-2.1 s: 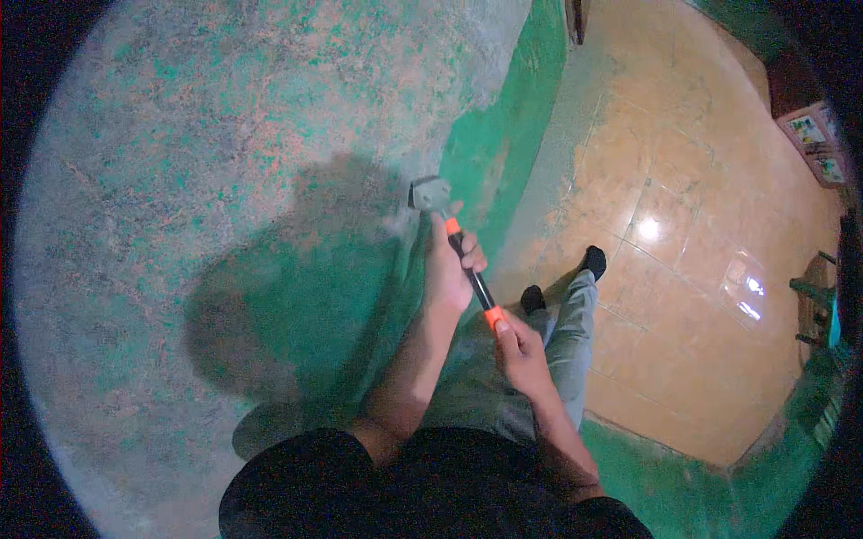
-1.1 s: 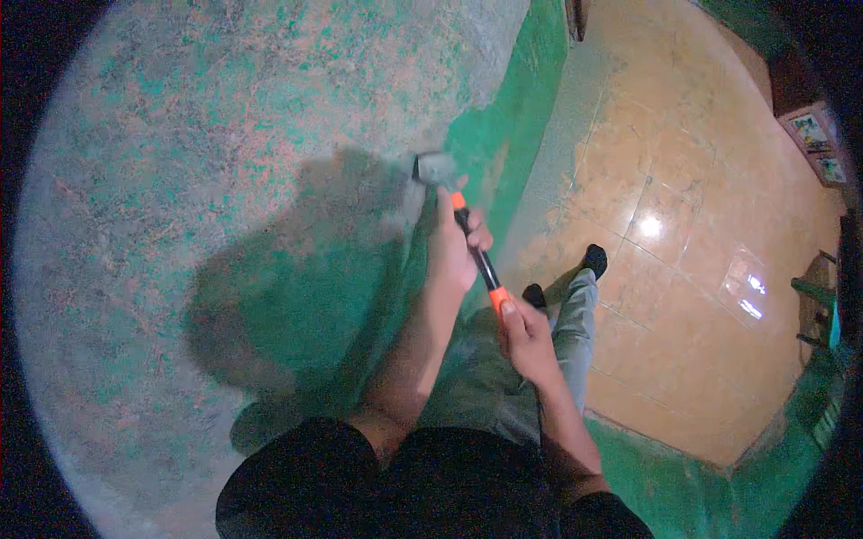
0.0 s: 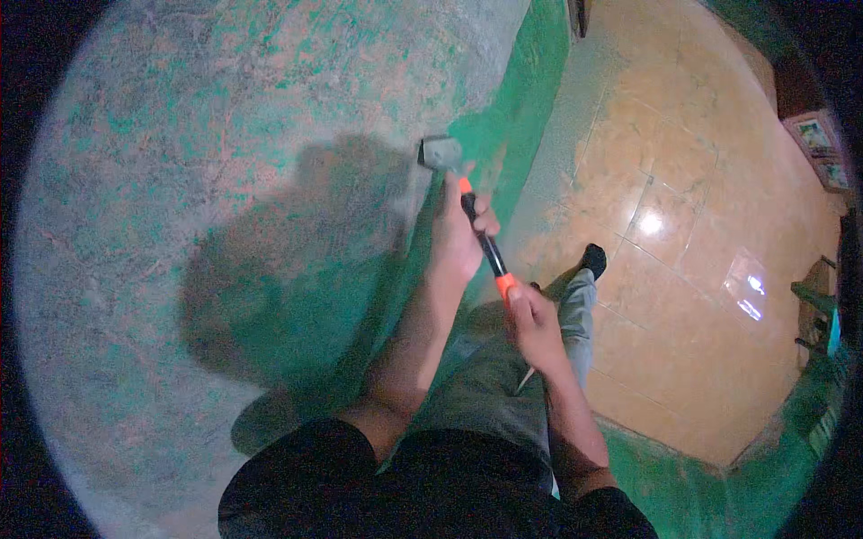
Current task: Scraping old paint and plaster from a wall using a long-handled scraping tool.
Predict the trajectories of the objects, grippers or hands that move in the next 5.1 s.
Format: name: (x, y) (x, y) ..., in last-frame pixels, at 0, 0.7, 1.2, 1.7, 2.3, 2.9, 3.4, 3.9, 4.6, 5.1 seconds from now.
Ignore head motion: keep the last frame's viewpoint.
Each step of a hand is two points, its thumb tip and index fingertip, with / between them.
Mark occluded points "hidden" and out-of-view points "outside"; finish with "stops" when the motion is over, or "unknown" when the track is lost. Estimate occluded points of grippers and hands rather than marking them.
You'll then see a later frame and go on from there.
long-handled scraper with orange and black handle: (481, 234) (484, 220) (482, 240) (486, 209) (483, 226) (458, 306) (450, 332) (452, 325) (450, 322) (450, 316)
left hand: (444, 180)/(471, 173) (450, 168)/(474, 161) (446, 177)/(471, 169) (455, 153)/(477, 149) (454, 169)/(476, 162) (429, 256)/(452, 248) (420, 287)/(441, 277) (419, 280)/(443, 270) (418, 278)/(443, 266) (419, 271)/(444, 261)
right hand: (510, 297)/(500, 289) (517, 283)/(500, 278) (514, 292)/(497, 291) (520, 273)/(502, 276) (516, 282)/(499, 288) (488, 357)/(480, 340) (480, 379)/(473, 362) (481, 374)/(475, 355) stops

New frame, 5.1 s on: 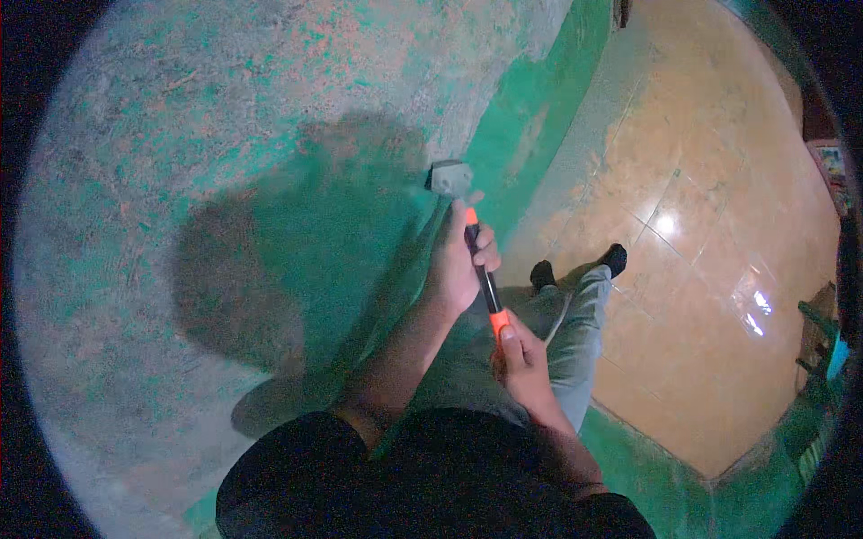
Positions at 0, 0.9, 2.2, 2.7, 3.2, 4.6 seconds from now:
long-handled scraper with orange and black handle: (480, 265) (474, 279) (486, 261) (485, 261) (494, 241) (486, 254)
left hand: (454, 209)/(480, 204) (448, 217)/(475, 211) (464, 201)/(487, 195) (461, 201)/(484, 196) (466, 188)/(491, 182) (460, 196)/(486, 191)
right hand: (504, 332)/(496, 310) (500, 339)/(490, 323) (511, 318)/(504, 300) (508, 322)/(500, 305) (516, 307)/(507, 290) (506, 318)/(500, 300)

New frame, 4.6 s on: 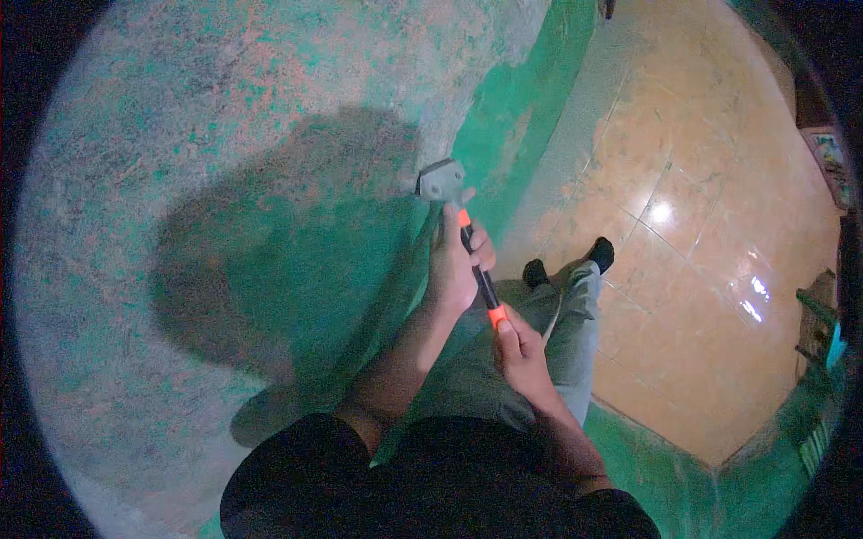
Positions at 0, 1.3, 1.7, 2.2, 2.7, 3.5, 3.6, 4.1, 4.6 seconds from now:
long-handled scraper with orange and black handle: (476, 264) (468, 285) (469, 282) (466, 275) (471, 273) (475, 258) (479, 255) (474, 264) (481, 245)
left hand: (445, 208)/(472, 199) (445, 229)/(465, 221) (441, 226)/(462, 217) (441, 215)/(461, 207) (447, 212)/(466, 203) (450, 200)/(468, 193) (454, 200)/(471, 192) (450, 200)/(469, 192) (459, 179)/(478, 173)
right hand: (499, 327)/(493, 308) (500, 342)/(489, 324) (499, 339)/(485, 324) (500, 331)/(485, 314) (502, 330)/(487, 312) (506, 321)/(486, 309) (511, 314)/(492, 301) (510, 316)/(491, 303) (512, 302)/(493, 289)

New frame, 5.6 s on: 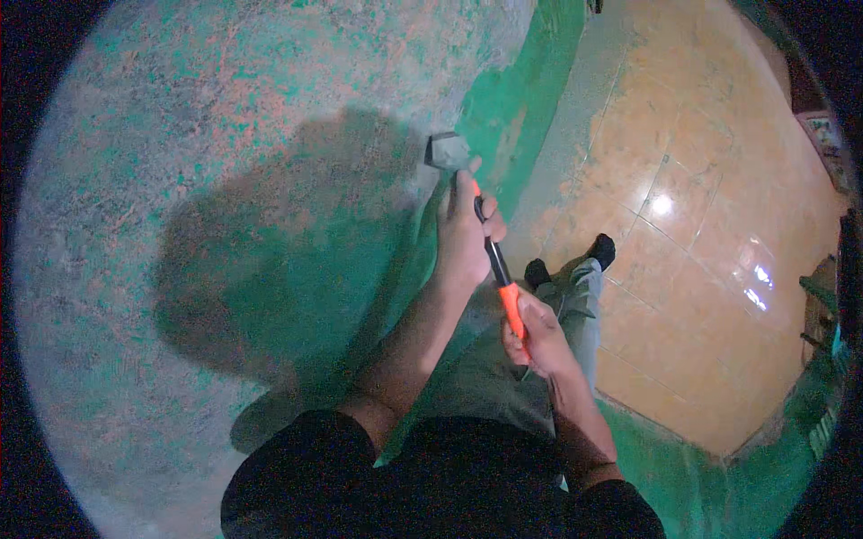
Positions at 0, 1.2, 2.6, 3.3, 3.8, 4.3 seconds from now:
long-handled scraper with orange and black handle: (488, 240) (485, 238) (507, 195) (510, 192) (503, 211) (509, 188)
left hand: (456, 180)/(477, 171) (462, 169)/(478, 159) (480, 138)/(491, 130) (482, 137)/(495, 131) (473, 146)/(486, 140) (479, 127)/(492, 123)
right hand: (522, 302)/(499, 294) (521, 296)/(497, 292) (547, 261)/(520, 260) (546, 260)/(520, 263) (543, 268)/(530, 286) (547, 255)/(519, 259)

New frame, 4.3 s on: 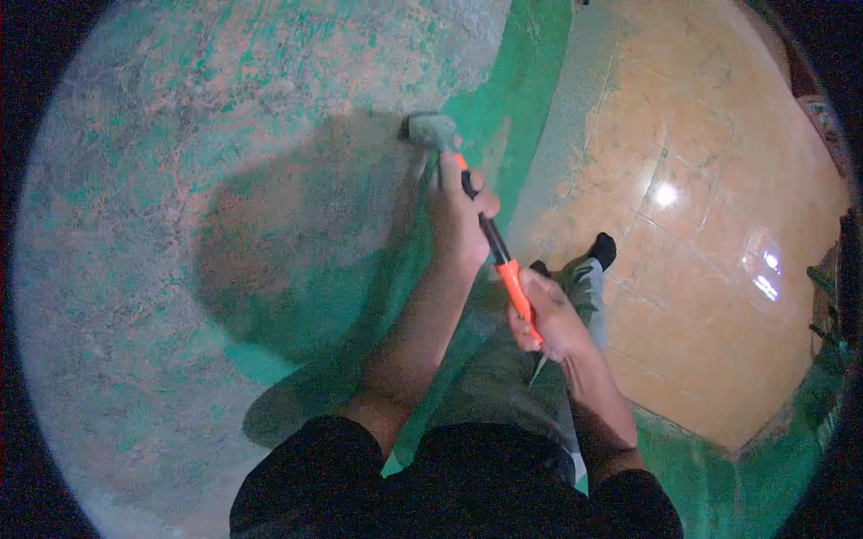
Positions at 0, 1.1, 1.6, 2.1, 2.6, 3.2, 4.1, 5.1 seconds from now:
long-handled scraper with orange and black handle: (481, 216) (474, 242) (487, 214) (494, 230) (495, 212) (499, 210) (497, 209) (485, 229)
left hand: (444, 158)/(461, 148) (440, 181)/(459, 170) (447, 162)/(466, 150) (469, 171)/(493, 161) (466, 155)/(486, 146) (466, 159)/(488, 149) (463, 153)/(487, 146) (451, 172)/(467, 158)
right hand: (523, 279)/(497, 283) (523, 293)/(494, 294) (527, 279)/(502, 284) (520, 292)/(503, 275) (530, 272)/(512, 277) (536, 271)/(519, 271) (532, 273)/(513, 269) (520, 301)/(522, 275)

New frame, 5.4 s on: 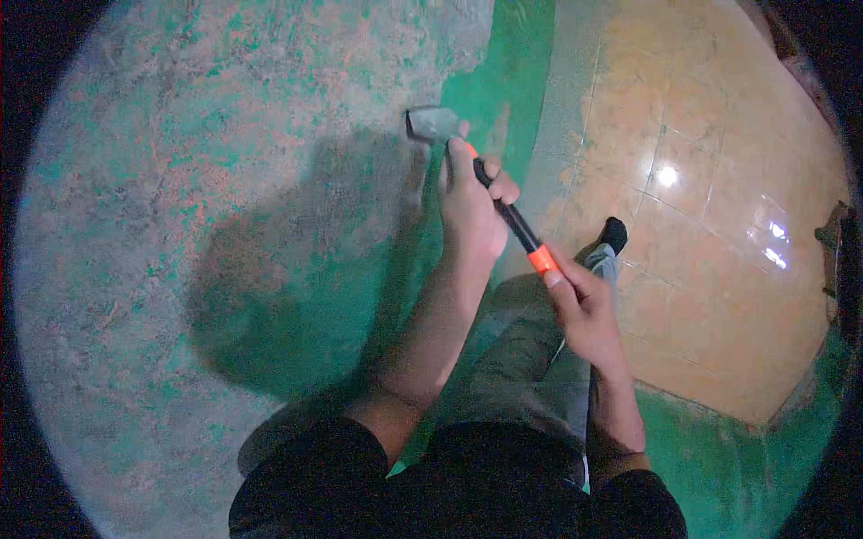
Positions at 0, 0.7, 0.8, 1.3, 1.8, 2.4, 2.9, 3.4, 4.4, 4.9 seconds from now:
long-handled scraper with orange and black handle: (502, 201) (496, 201) (501, 204) (501, 198) (501, 192) (504, 171) (502, 165) (505, 181) (503, 185) (507, 175)
left hand: (453, 142)/(469, 129) (452, 139)/(464, 123) (450, 140)/(464, 124) (452, 138)/(467, 123) (455, 134)/(471, 121) (456, 111)/(471, 103) (452, 110)/(469, 104) (455, 114)/(471, 107) (453, 117)/(470, 107) (458, 110)/(476, 104)
right hand: (552, 279)/(547, 252) (548, 277)/(544, 246) (548, 278)/(543, 247) (548, 274)/(543, 246) (546, 271)/(540, 242) (547, 256)/(542, 228) (553, 247)/(549, 220) (557, 252)/(551, 225) (551, 255)/(545, 226) (553, 247)/(546, 225)

